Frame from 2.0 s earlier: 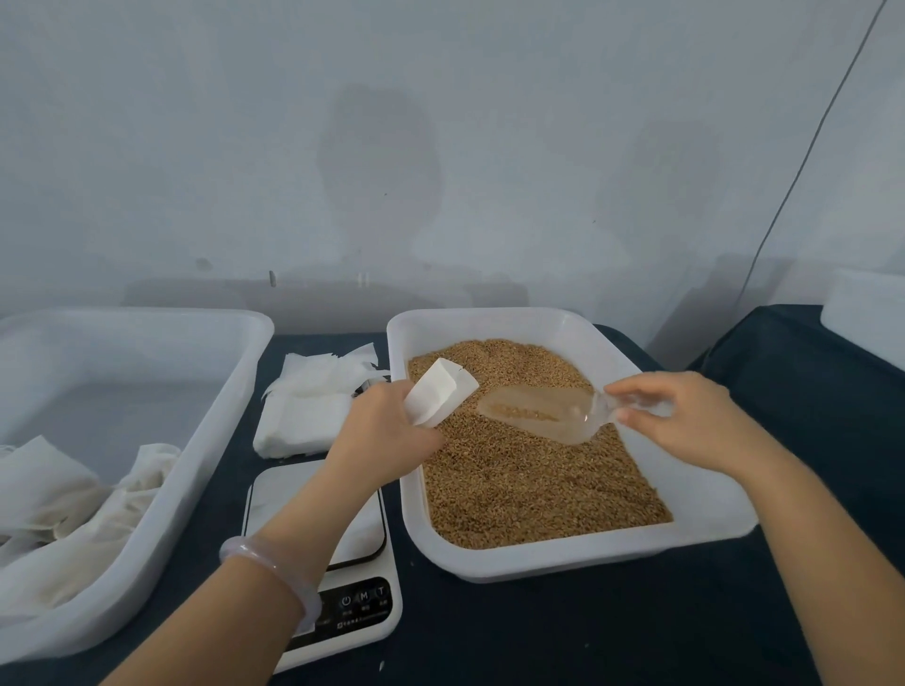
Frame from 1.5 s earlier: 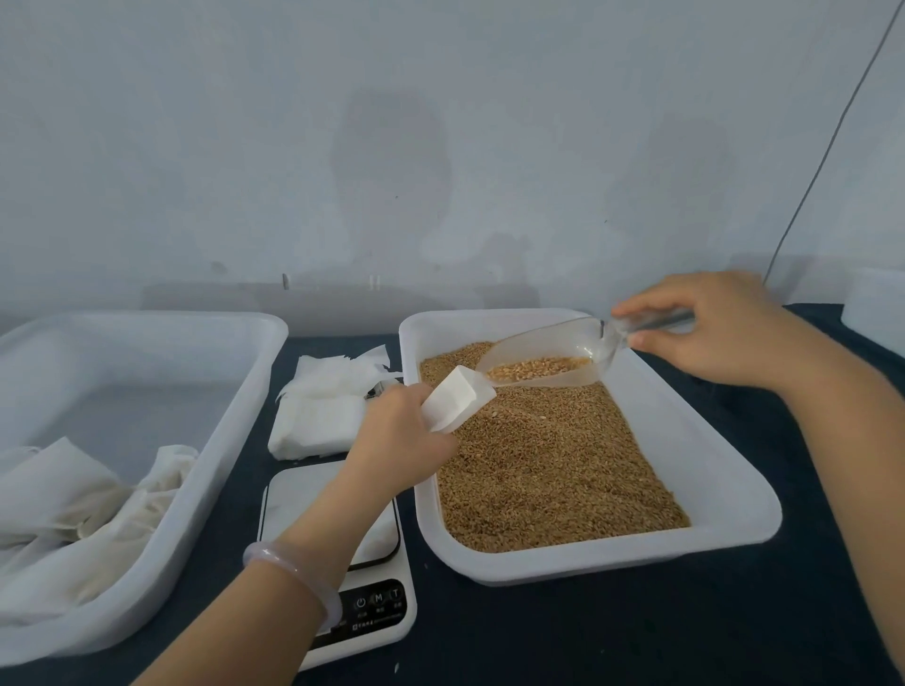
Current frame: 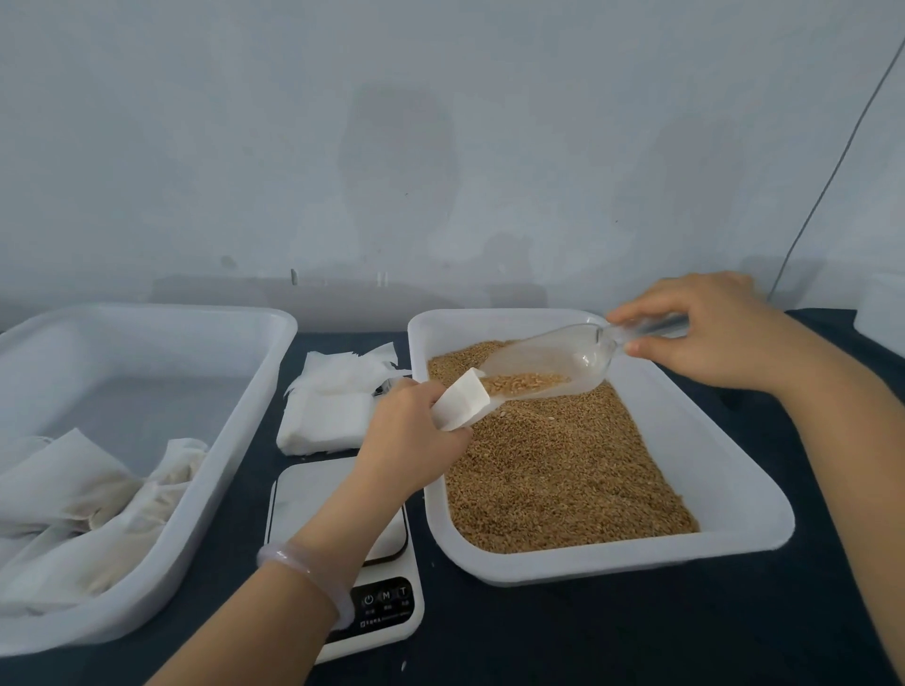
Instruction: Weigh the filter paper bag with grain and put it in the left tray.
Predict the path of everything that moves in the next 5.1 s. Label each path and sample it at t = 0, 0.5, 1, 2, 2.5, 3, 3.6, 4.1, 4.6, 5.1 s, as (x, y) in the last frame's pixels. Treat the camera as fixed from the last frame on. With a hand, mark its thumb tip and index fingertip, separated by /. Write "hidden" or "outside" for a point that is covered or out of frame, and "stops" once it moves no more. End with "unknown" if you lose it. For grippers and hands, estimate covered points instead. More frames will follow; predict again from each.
clear plastic scoop: (568, 359) (568, 365) (560, 374) (528, 462) stops
white filter paper bag: (458, 406) (457, 408) (459, 411) (350, 426) (316, 446) (316, 479) (327, 486) (327, 483) (322, 484) (318, 489)
left hand: (462, 423)/(453, 417) (460, 424)/(447, 422) (462, 425)/(448, 424) (367, 391)/(402, 394) (346, 455)/(349, 440) (301, 468)/(304, 471) (319, 481)/(319, 475) (328, 484)/(318, 474) (316, 471)/(325, 428) (316, 445)/(321, 428)
right hand: (620, 336)/(599, 314) (620, 343)/(598, 322) (612, 356)/(591, 333) (523, 445)/(522, 405) (343, 456)/(362, 454) (353, 472)/(373, 475) (371, 470)/(373, 473) (358, 474)/(368, 472) (345, 486)/(357, 413) (338, 479)/(352, 407)

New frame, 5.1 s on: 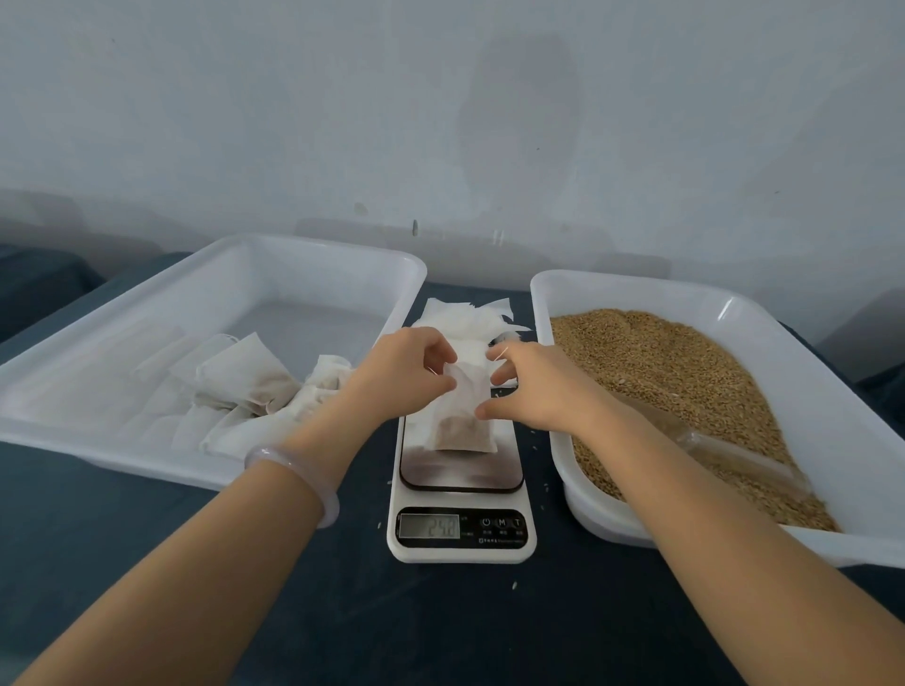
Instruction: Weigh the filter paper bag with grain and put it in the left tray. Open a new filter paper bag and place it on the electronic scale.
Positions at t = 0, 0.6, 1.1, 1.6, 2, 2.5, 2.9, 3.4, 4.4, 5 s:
white filter paper bag: (461, 412) (464, 410) (462, 396) (397, 354) (269, 342) (272, 359) (279, 363) (258, 364) stops
white filter paper bag with drawstring: hidden hidden hidden hidden hidden hidden hidden hidden (448, 340) (505, 312)
left hand: (448, 377)/(454, 363) (450, 371)/(455, 362) (423, 359)/(441, 346) (410, 358)/(383, 348) (273, 344)/(259, 349) (291, 383)/(275, 366) (257, 394)/(265, 381) (389, 318)/(392, 309) (392, 339)/(389, 331) (496, 369)/(506, 286)
right hand: (467, 411)/(480, 349) (466, 411)/(477, 351) (474, 383)/(481, 379) (418, 329)/(420, 323) (440, 342)/(443, 338) (470, 339)/(470, 339) (473, 349)/(470, 348) (457, 340)/(454, 338) (477, 341)/(473, 353) (521, 305)/(509, 301)

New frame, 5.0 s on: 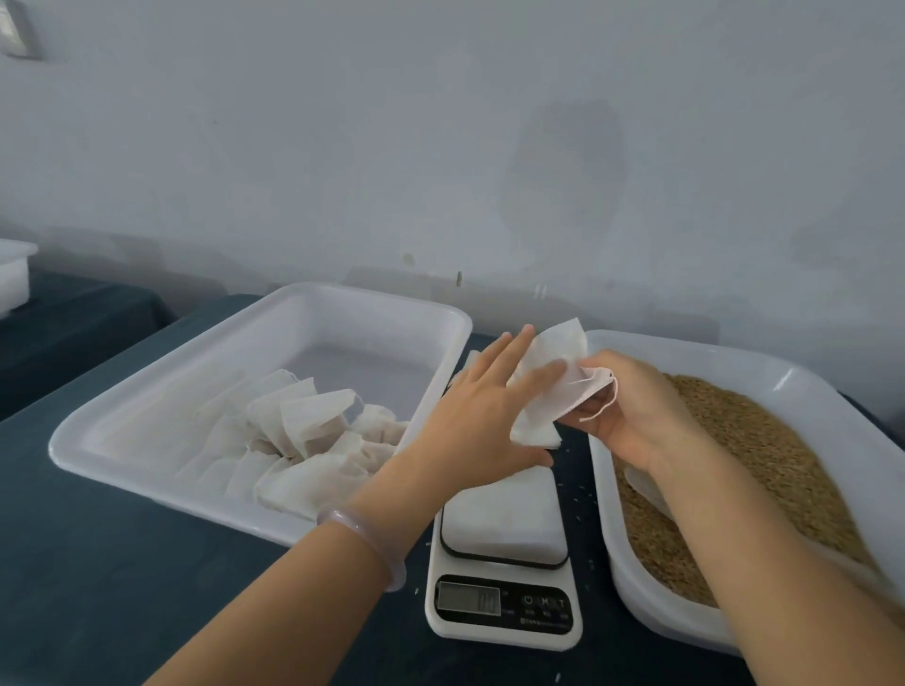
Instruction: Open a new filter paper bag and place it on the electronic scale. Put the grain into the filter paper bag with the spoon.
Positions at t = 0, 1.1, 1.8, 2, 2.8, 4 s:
clear plastic scoop: (653, 491) (653, 491) (653, 491) (653, 491) (653, 491) (719, 517)
white filter paper bag with drawstring: (557, 379) (530, 483) (549, 492) (543, 490) (536, 506) (561, 484)
left hand: (546, 437)/(560, 354) (554, 459)/(525, 462) (542, 454)/(501, 472) (539, 449)/(499, 470) (587, 526)/(585, 484) (593, 503)/(587, 460)
right hand: (574, 374)/(562, 369) (555, 461)/(577, 461) (575, 453)/(580, 481) (579, 488)/(564, 486) (561, 497)/(529, 458) (760, 549)/(752, 524)

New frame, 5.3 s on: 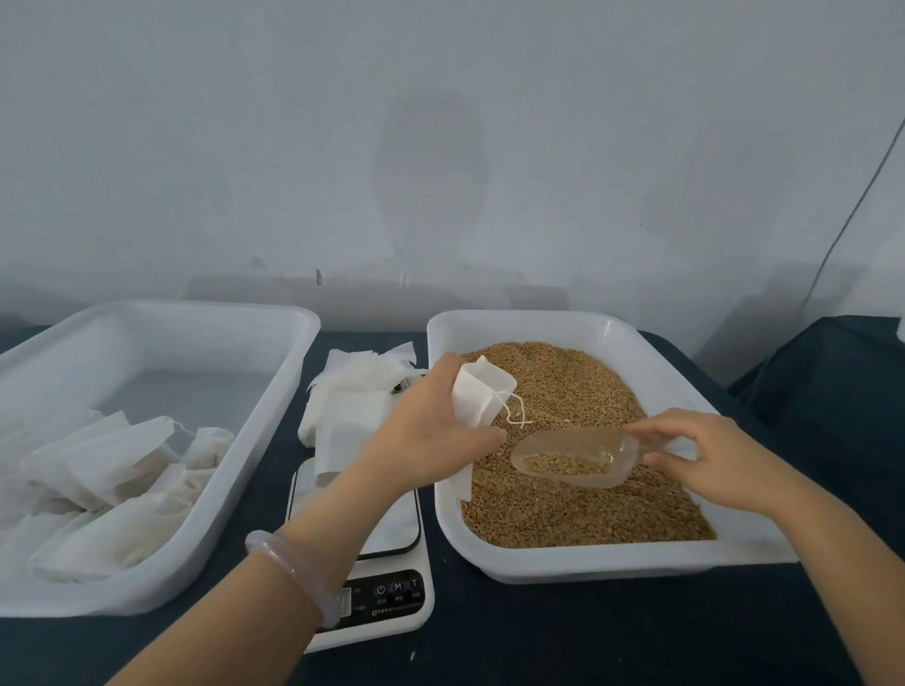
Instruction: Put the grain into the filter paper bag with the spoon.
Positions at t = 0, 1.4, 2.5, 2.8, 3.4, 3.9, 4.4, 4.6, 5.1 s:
clear plastic scoop: (591, 457) (586, 367) (591, 380) (620, 379) (564, 487) (623, 396) (579, 368) (581, 367) (599, 427)
white filter paper bag with drawstring: (474, 413) (504, 429) (510, 437) (498, 428) (495, 427) (496, 427) (499, 431) (500, 431) (486, 425)
left hand: (500, 430)/(480, 385) (521, 440)/(499, 404) (526, 450)/(502, 415) (512, 440)/(492, 416) (509, 438)/(489, 414) (513, 439)/(493, 414) (528, 441)/(496, 408) (528, 440)/(494, 410) (512, 432)/(486, 411)
right hand: (638, 460)/(614, 430) (636, 334)/(601, 316) (645, 352)/(612, 334) (673, 372)/(651, 350) (597, 472)/(572, 450) (679, 394)/(659, 366) (640, 354)/(610, 330) (643, 352)/(613, 329) (630, 414)/(602, 393)

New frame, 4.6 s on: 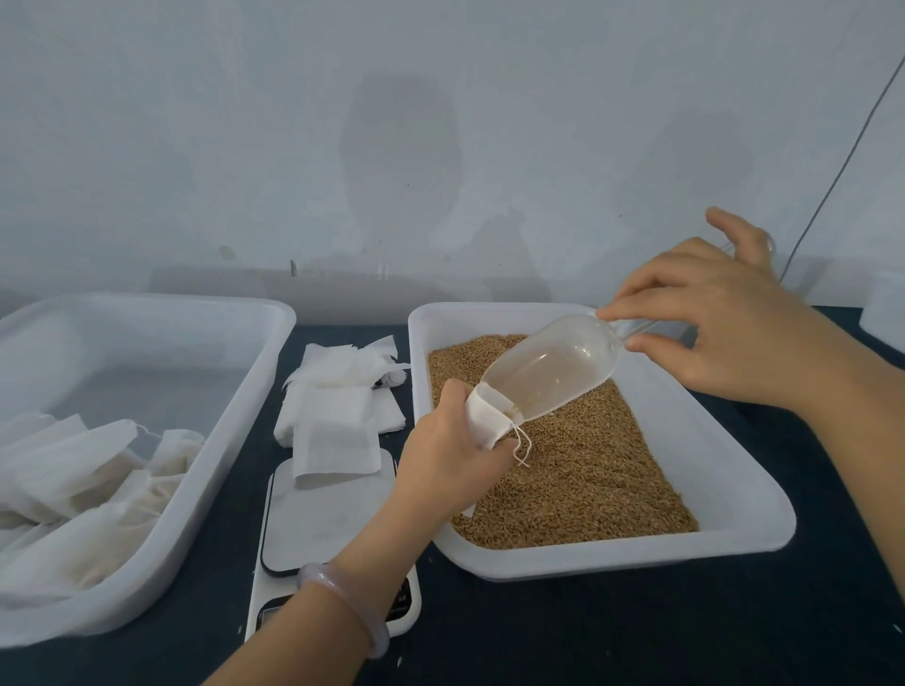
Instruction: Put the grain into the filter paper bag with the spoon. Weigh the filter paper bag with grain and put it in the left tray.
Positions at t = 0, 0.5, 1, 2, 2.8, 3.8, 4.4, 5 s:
clear plastic scoop: (568, 361) (585, 421) (573, 449) (568, 358) (542, 462) (569, 366) (571, 431) (539, 471)
white filter paper bag with drawstring: (486, 427) (473, 421) (474, 424) (486, 430) (482, 426) (484, 428) (469, 416) (338, 436)
left hand: (515, 435)/(480, 406) (498, 428)/(472, 407) (503, 429)/(473, 405) (520, 436)/(479, 410) (514, 436)/(479, 408) (512, 435)/(477, 411) (490, 408)/(490, 408) (371, 418)/(390, 396)
right hand: (632, 345)/(601, 322) (616, 407)/(588, 386) (609, 442)/(591, 421) (629, 344)/(602, 322) (573, 446)/(547, 424) (630, 352)/(605, 329) (607, 444)/(592, 425) (339, 442)/(345, 443)

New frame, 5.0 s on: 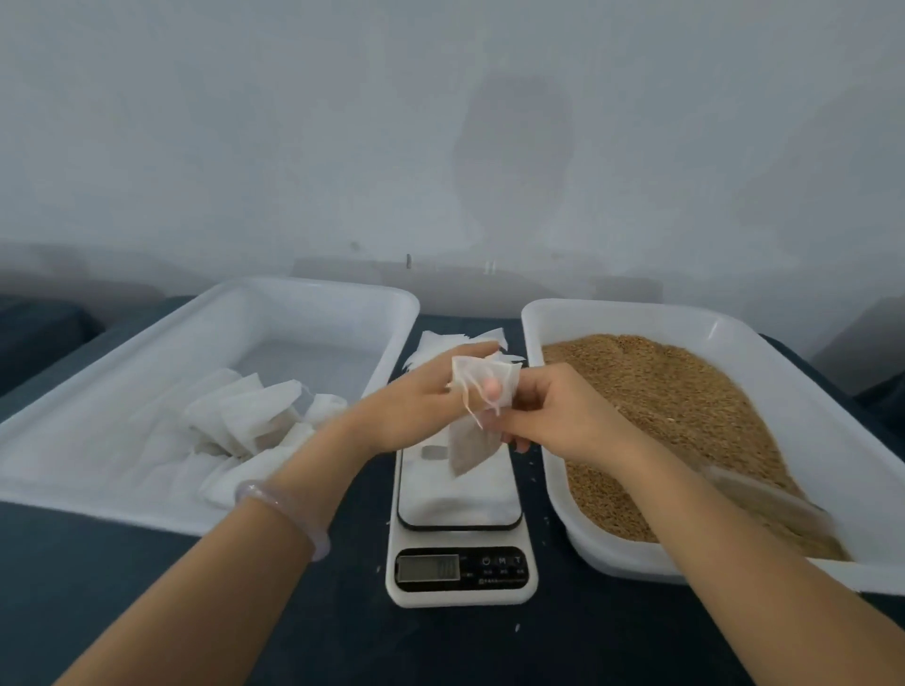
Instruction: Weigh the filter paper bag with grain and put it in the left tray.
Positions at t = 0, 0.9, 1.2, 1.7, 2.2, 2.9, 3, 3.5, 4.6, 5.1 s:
clear plastic scoop: (700, 478) (700, 478) (700, 478) (700, 478) (700, 478) (700, 478) (700, 478) (700, 478) (676, 457) (665, 447)
white filter paper bag with drawstring: (478, 412) (455, 453) (455, 456) (459, 445) (458, 446) (460, 454) (460, 458) (470, 439) (564, 381) (564, 383)
left hand: (514, 398)/(527, 380) (433, 431)/(426, 449) (432, 434)/(426, 449) (446, 453)/(438, 443) (448, 452)/(440, 442) (454, 442)/(419, 446) (456, 441)/(418, 440) (515, 478)/(526, 422) (602, 421)/(583, 386) (590, 417)/(567, 383)
right hand: (475, 418)/(481, 419) (485, 451)/(494, 463) (479, 451)/(490, 462) (465, 464)/(485, 443) (459, 465)/(476, 437) (444, 463)/(451, 418) (442, 450)/(458, 405) (480, 419)/(491, 420) (730, 453)/(704, 432) (724, 446)/(699, 420)

